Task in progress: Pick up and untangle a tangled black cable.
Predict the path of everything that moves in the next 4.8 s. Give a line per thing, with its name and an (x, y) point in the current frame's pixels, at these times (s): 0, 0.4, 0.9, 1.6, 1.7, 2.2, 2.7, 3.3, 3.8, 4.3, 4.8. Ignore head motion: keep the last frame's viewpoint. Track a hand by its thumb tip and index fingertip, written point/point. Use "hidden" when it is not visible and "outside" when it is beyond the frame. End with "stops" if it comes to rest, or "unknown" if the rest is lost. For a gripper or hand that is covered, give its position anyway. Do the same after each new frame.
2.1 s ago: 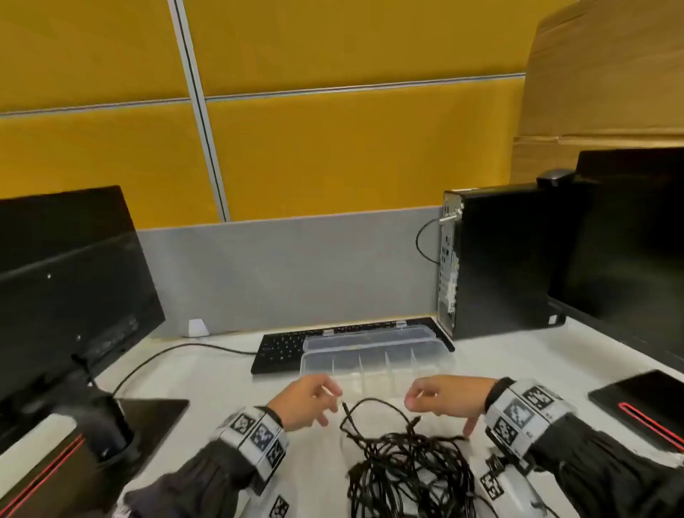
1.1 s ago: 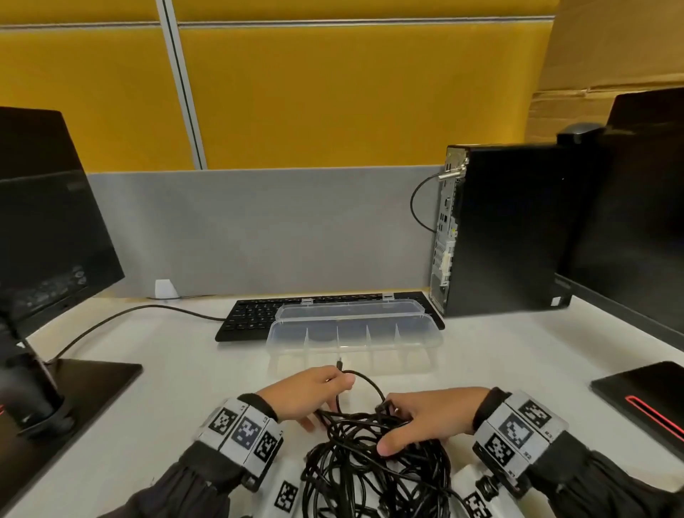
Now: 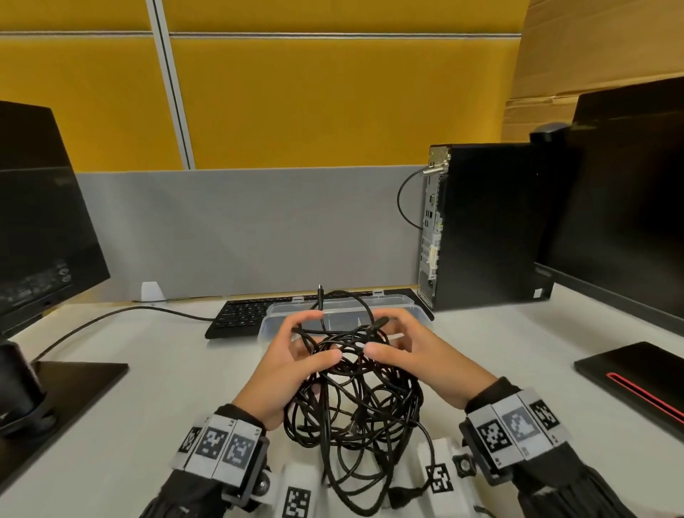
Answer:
tangled black cable bundle: (353, 390) (346, 362) (353, 343) (354, 335) (358, 338) (352, 342) (355, 348) (351, 330) (343, 329) (343, 342) (346, 348)
left hand: (341, 353)/(329, 311) (320, 332)/(301, 309) (327, 334)/(299, 283) (318, 329)/(296, 305) (328, 333)/(299, 307) (309, 309)/(292, 305) (311, 313)/(306, 305) (297, 306)/(278, 293) (303, 324)/(278, 295) (309, 335)/(311, 300) (304, 359)/(278, 346)
right hand: (362, 345)/(364, 309) (375, 361)/(372, 312) (393, 322)/(388, 300) (404, 295)/(380, 289) (399, 300)/(376, 297) (426, 288)/(417, 298) (409, 307)/(400, 304) (420, 322)/(432, 325) (393, 313)/(376, 325) (384, 323)/(367, 322) (382, 338)/(381, 332)

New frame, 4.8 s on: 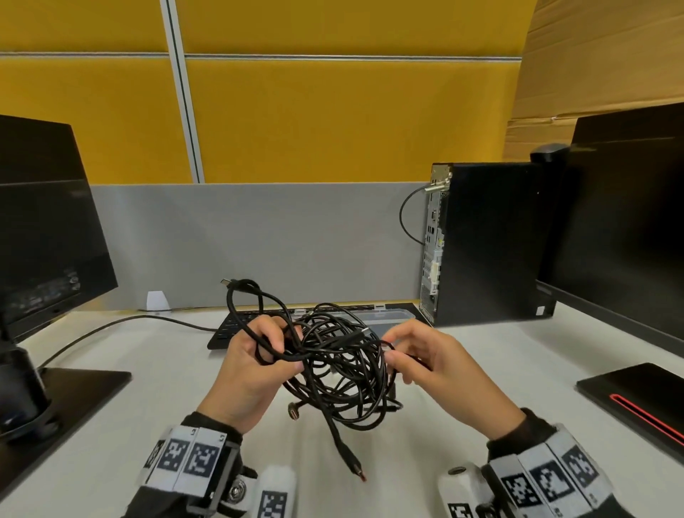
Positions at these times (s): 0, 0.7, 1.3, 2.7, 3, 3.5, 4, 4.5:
tangled black cable bundle: (342, 363) (341, 385) (331, 407) (345, 426) (354, 416) (350, 398) (336, 406) (325, 375)
left hand: (303, 373)/(277, 359) (314, 339)/(313, 324) (308, 343)/(313, 339) (340, 385)/(327, 350) (344, 404)/(316, 349) (324, 365)/(326, 332) (316, 370)/(324, 332) (294, 352)/(301, 318)
right hand: (381, 354)/(379, 347) (358, 341)/(358, 322) (377, 364)/(367, 349) (296, 354)/(308, 354) (344, 314)/(346, 324) (366, 276)/(364, 289) (327, 309)/(327, 318) (348, 304)/(351, 314)

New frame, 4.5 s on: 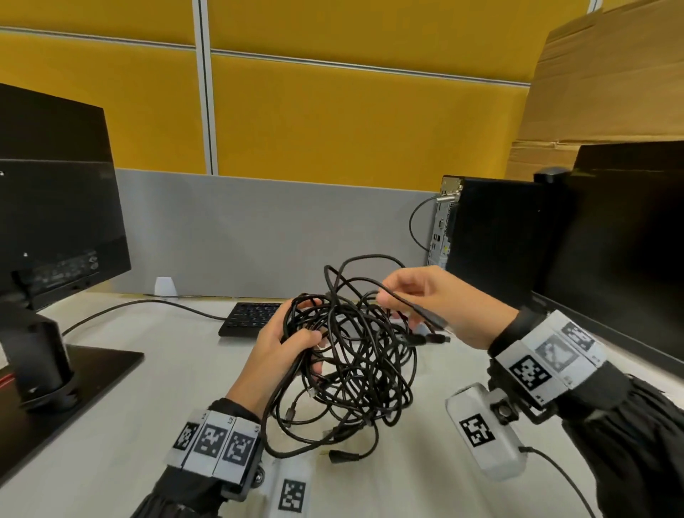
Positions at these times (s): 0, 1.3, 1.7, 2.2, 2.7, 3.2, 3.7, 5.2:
tangled black cable bundle: (349, 360) (345, 363) (351, 352) (339, 341) (313, 323) (323, 319) (327, 325) (354, 356)
left hand: (321, 338)/(328, 307) (319, 326)/(320, 304) (325, 320)/(321, 299) (305, 307)/(291, 295) (272, 292)/(268, 284) (297, 317)/(277, 291) (325, 333)/(299, 321) (326, 338)/(320, 297)
right hand: (375, 297)/(377, 306) (408, 282)/(433, 299) (437, 251)/(412, 257) (435, 248)/(419, 279) (442, 269)/(430, 281) (376, 297)/(361, 321) (362, 314)/(373, 336) (365, 331)/(357, 330)

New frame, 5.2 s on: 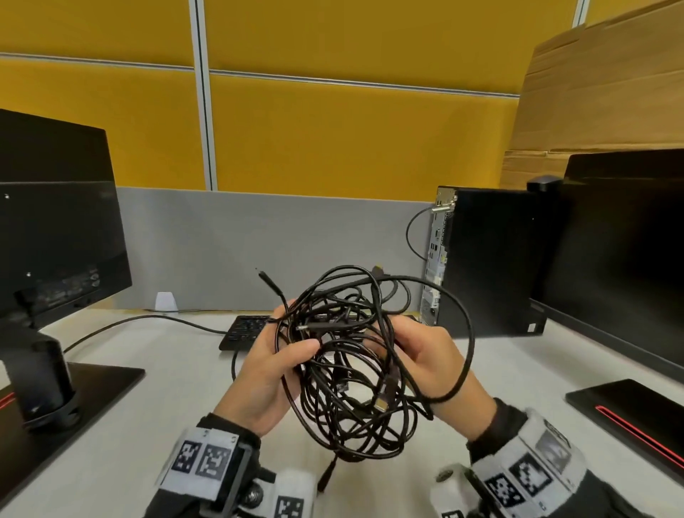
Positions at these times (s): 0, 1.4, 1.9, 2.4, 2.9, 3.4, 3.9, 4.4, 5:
tangled black cable bundle: (353, 368) (334, 376) (324, 372) (323, 380) (368, 382) (348, 415) (348, 439) (351, 433) (359, 429)
left hand: (324, 351)/(318, 310) (302, 335)/(327, 343) (297, 337)/(316, 334) (319, 326)/(314, 344) (292, 347)/(298, 316) (349, 398)/(348, 345) (342, 390)/(336, 371) (337, 378)/(336, 366) (347, 406)/(334, 365)
right hand: (362, 344)/(355, 342) (335, 326)/(333, 303) (346, 317)/(338, 332) (350, 327)/(369, 341) (364, 298)/(377, 321) (317, 325)/(319, 346) (348, 349)/(361, 364) (357, 335)/(366, 350) (403, 253)/(412, 277)

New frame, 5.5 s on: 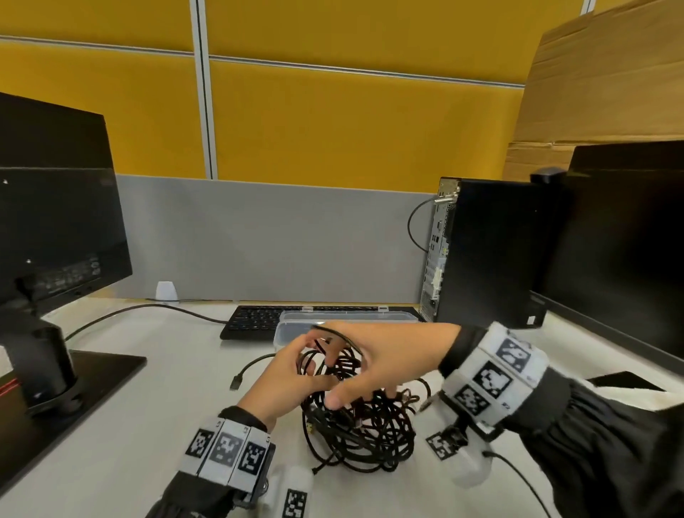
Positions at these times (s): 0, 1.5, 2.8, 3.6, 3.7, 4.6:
tangled black cable bundle: (358, 414) (331, 397) (314, 357) (346, 384) (347, 386) (332, 399)
left hand: (339, 375)/(334, 335) (318, 338)/(321, 324) (302, 329)/(278, 288) (343, 352)/(335, 305) (346, 357)/(340, 314) (324, 351)/(329, 341)
right hand: (325, 397)/(305, 339) (353, 389)/(372, 386) (332, 354)/(328, 357) (335, 298)/(351, 289) (335, 298)/(355, 295) (380, 308)/(382, 328)

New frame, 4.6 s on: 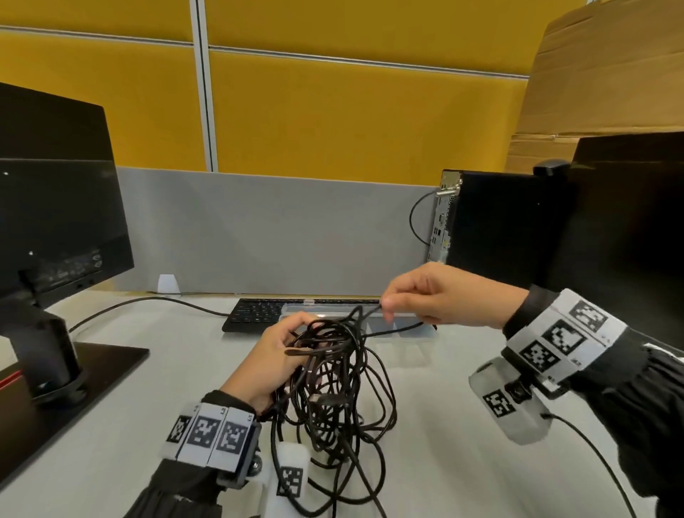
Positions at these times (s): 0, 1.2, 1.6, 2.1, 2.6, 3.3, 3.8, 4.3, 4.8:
tangled black cable bundle: (335, 390) (322, 380) (312, 372) (319, 360) (323, 359) (353, 362) (374, 335) (369, 347) (346, 340)
left hand: (327, 343)/(331, 332) (303, 350)/(314, 327) (286, 350)/(298, 319) (292, 336)/(291, 304) (325, 330)/(297, 281) (335, 355)/(306, 309) (366, 379)/(360, 311) (346, 322)/(346, 308) (324, 326)/(332, 335)
right hand: (382, 300)/(385, 320) (369, 296)/(374, 313) (544, 236)/(536, 241) (392, 321)/(387, 294) (350, 330)/(341, 345) (367, 320)/(353, 313) (389, 301)/(377, 296) (403, 331)/(397, 336) (391, 332)/(378, 326)

